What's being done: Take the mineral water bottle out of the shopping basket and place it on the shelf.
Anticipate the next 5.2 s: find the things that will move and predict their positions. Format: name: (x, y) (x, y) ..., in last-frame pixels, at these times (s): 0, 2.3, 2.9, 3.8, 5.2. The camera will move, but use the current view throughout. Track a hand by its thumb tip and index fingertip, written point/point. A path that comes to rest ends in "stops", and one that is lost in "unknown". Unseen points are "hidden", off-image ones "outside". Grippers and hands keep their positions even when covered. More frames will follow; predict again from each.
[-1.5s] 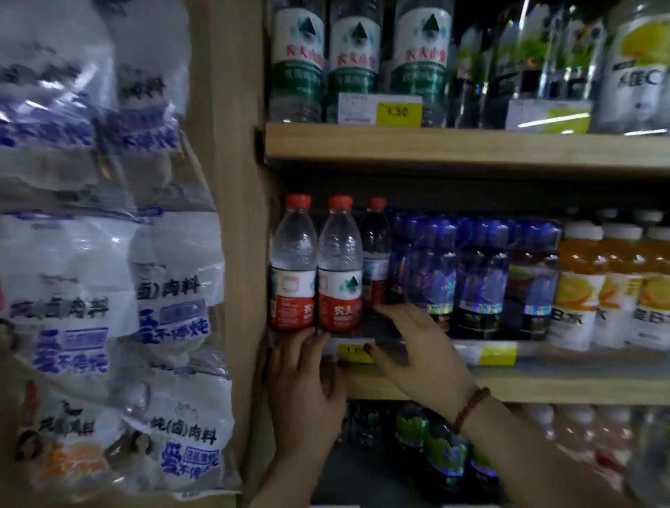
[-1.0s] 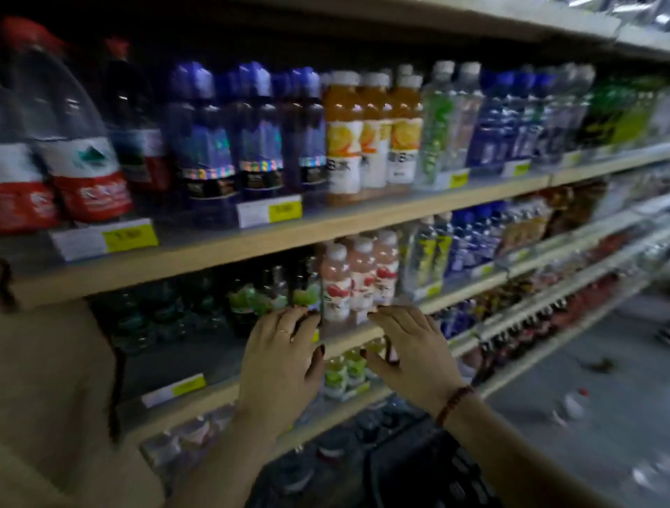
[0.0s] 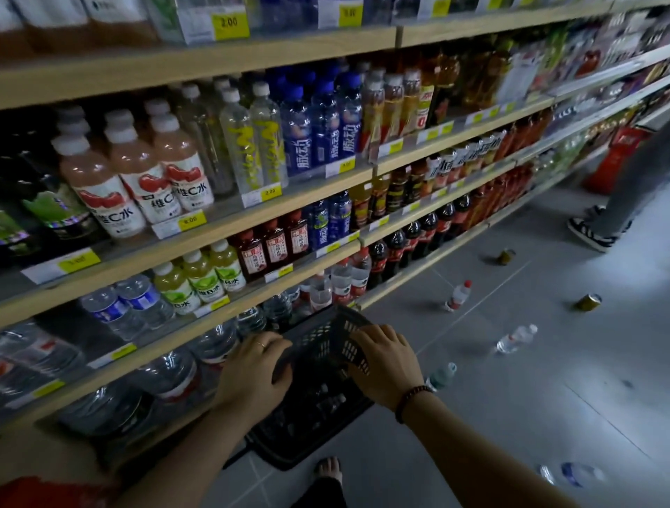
green-label water bottle with white cap: hidden (324, 400) (320, 384) (341, 271) outside
green-label water bottle with white cap: hidden (303, 397) (304, 389) (307, 297) outside
left hand: (290, 369)/(289, 347) (303, 406)/(298, 395) (312, 386)/(306, 386) (296, 268)/(297, 277) outside
right hand: (347, 368)/(350, 339) (313, 396)/(317, 411) (316, 383)/(319, 390) (319, 236)/(315, 257) outside

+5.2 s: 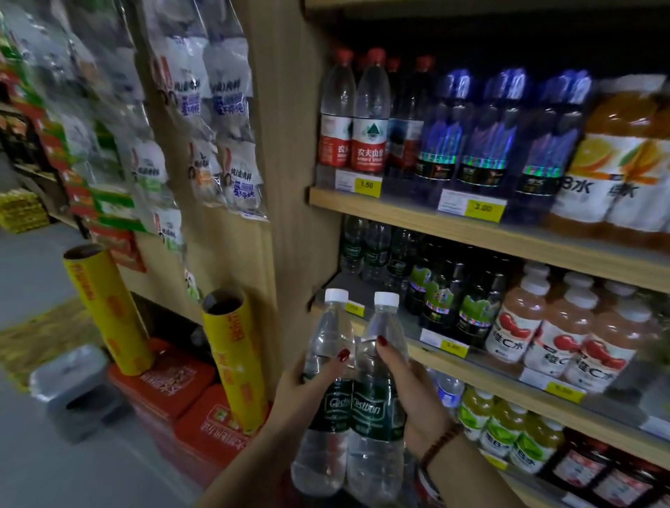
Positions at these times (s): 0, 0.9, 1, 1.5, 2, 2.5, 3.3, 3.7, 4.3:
green-label water bottle with white cap: (377, 400) (354, 287) (358, 279) (339, 255) (332, 259) stops
green-label water bottle with white cap: (327, 396) (271, 298) (274, 298) (279, 305) (283, 308) (287, 314) (331, 299) (338, 288) (361, 248)
left hand: (347, 359)/(339, 350) (304, 308)/(304, 310) (310, 307)/(306, 312) (304, 321)/(301, 315) (307, 323)/(303, 319) (307, 331)/(305, 324) (353, 297)/(352, 305) (363, 291)/(360, 294) (340, 304)/(338, 293)
right hand: (373, 343)/(360, 348) (346, 236)/(370, 265) (354, 228)/(379, 256) (334, 223)/(358, 237) (318, 257)/(330, 244) (313, 270)/(330, 262) (329, 336)/(337, 326) (339, 327)/(340, 311) (356, 268)/(369, 252)

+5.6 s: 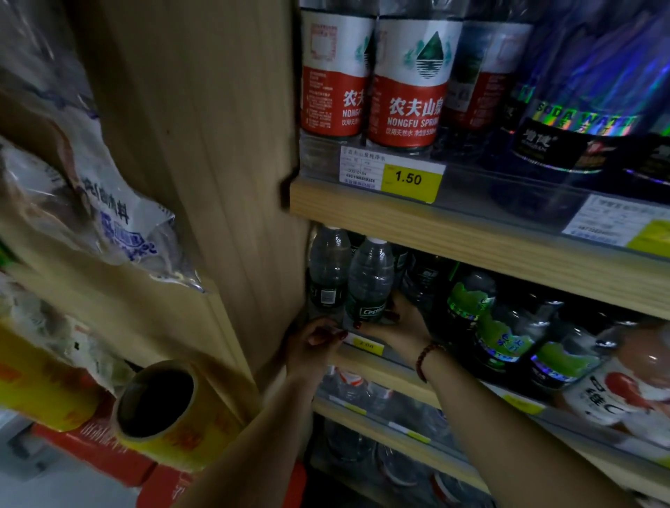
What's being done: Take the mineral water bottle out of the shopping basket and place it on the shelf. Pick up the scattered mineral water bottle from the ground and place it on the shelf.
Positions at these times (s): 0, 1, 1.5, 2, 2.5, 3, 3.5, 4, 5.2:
left hand: (343, 342)/(339, 330) outside unknown
right hand: (350, 326)/(372, 292) outside unknown

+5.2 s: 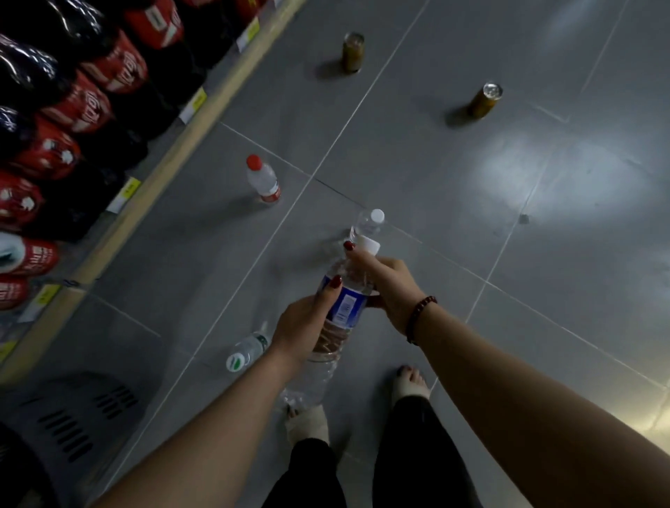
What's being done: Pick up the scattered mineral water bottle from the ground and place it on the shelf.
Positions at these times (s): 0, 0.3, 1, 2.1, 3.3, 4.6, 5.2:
blue-label water bottle: (335, 325) (307, 291) (317, 262) outside hidden hidden hidden
left hand: (339, 278)/(353, 306) (294, 242)/(320, 277) (304, 226)/(326, 252) unknown
right hand: (345, 250)/(343, 264) (369, 233)/(375, 233) (359, 240)/(373, 213) unknown

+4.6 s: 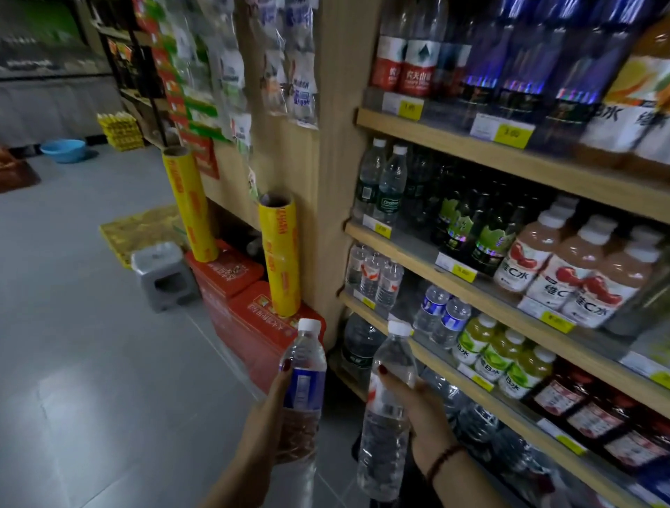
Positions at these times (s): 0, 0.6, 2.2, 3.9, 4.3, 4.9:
blue-label water bottle: (299, 411) (286, 313) (335, 305) (342, 313) stops
clear water bottle with red-and-white label and white cap: (387, 411) (336, 313) (385, 284) (394, 290) stops
left hand: (300, 382)/(314, 415) (289, 282)/(302, 305) (340, 287)/(344, 302) (349, 285)/(351, 315) (349, 285)/(352, 314) (348, 289)/(353, 310)
right hand: (373, 376)/(375, 374) (330, 303)/(351, 310) (376, 287)/(398, 287) (371, 299)/(390, 292) unknown

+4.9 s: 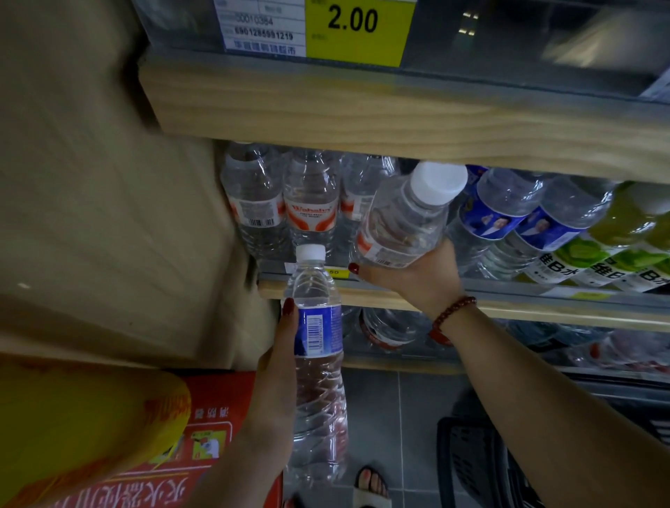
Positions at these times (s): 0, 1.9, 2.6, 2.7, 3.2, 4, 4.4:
blue-label water bottle: (315, 361) (311, 356) (323, 350) (330, 353) (403, 327) (445, 249) (449, 211)
clear water bottle with red-and-white label and white cap: (400, 222) (375, 209) (369, 208) (368, 207) (372, 212) stops
left hand: (300, 309)/(328, 326) (289, 292)/(332, 324) (312, 296)/(331, 316) (323, 303)/(343, 320) (412, 276)/(411, 282) (478, 260)/(446, 230) (476, 204)/(447, 186)
right hand: (353, 267)/(378, 219) (349, 251)/(381, 209) (356, 246)/(373, 222) (356, 248)/(372, 219) (414, 347)/(403, 296) (470, 291)/(478, 275) (466, 279)/(473, 279)

